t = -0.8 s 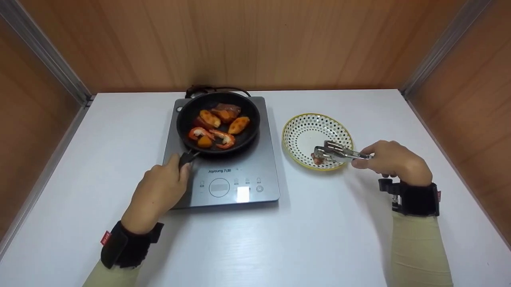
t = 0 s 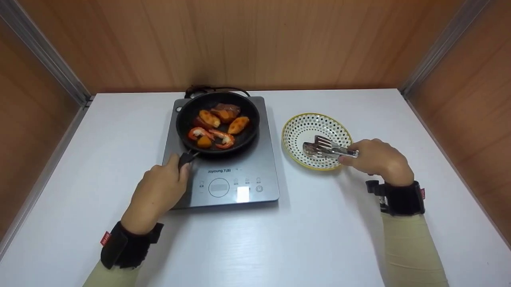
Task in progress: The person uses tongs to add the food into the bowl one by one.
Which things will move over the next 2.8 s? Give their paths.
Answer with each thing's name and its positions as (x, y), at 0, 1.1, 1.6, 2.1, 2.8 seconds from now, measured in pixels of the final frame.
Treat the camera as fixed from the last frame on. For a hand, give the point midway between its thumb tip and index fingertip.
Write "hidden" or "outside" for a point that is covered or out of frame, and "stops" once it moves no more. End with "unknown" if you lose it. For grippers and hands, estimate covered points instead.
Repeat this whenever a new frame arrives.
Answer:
metal tongs: (330, 149) (329, 146) (319, 136) (277, 121) (250, 126)
small piece of pork belly: (316, 152) (314, 143) (296, 131) (250, 120) (240, 133)
right hand: (339, 156) (337, 151) (329, 143) (289, 129) (265, 124)

